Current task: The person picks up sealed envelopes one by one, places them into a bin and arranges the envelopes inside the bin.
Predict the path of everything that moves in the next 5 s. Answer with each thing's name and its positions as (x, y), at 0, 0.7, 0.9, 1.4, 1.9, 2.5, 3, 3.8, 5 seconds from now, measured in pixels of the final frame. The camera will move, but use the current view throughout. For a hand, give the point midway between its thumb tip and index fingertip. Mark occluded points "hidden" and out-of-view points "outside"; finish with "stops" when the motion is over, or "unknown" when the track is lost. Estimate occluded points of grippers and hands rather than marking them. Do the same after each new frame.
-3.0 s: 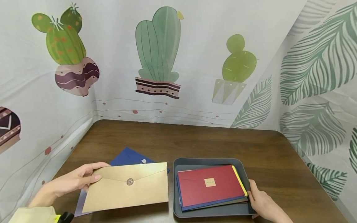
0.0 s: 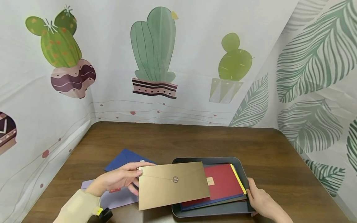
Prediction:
gold envelope with round seal: (174, 185) (183, 185) (187, 186) (196, 183) (205, 183) (211, 188) (213, 192) stops
blue envelope with patterned sticker: (129, 159) (129, 159) (129, 159) (129, 159) (129, 159) (129, 159) (129, 159) (136, 174) (133, 175)
left hand: (145, 168) (155, 171) (159, 170) (166, 168) (173, 169) (175, 166) (143, 154) (127, 158) (119, 158)

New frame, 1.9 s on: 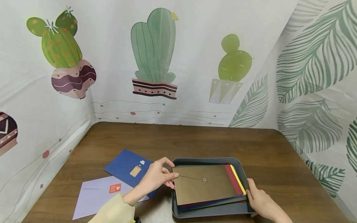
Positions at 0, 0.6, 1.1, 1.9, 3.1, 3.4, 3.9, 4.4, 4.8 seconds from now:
gold envelope with round seal: (205, 184) (210, 188) (213, 192) stops
left hand: (173, 170) (175, 167) (143, 155) (127, 159) (119, 159) (117, 158) (112, 162) (109, 160) (107, 155)

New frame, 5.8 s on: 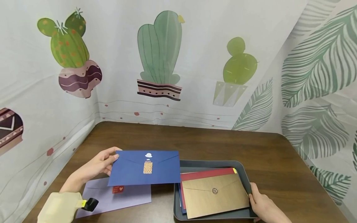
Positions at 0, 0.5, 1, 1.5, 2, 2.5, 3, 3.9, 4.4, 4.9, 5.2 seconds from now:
blue envelope with patterned sticker: (147, 167) (152, 167) (158, 167) (161, 169) (168, 171) (175, 175) (183, 180) (197, 182) (207, 184) (215, 189) (215, 189)
left hand: (119, 156) (124, 156) (129, 156) (131, 157) (136, 160) (143, 163) (153, 165) (168, 166) (176, 169) (171, 168) (153, 168)

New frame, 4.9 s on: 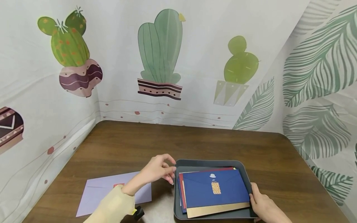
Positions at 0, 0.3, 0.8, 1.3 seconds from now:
left hand: (172, 167) (153, 168) (121, 178) (95, 190)

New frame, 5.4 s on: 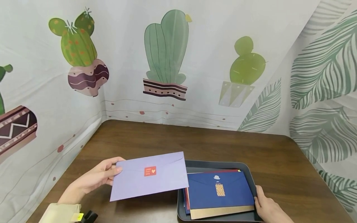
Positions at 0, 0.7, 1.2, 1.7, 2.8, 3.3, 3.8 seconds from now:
lavender envelope with red sticker: (150, 176) (169, 181) (178, 181) (187, 182) (201, 184) (206, 186) (211, 187)
left hand: (122, 168) (140, 168) (147, 167) (156, 168) (169, 171) (174, 172) (177, 174)

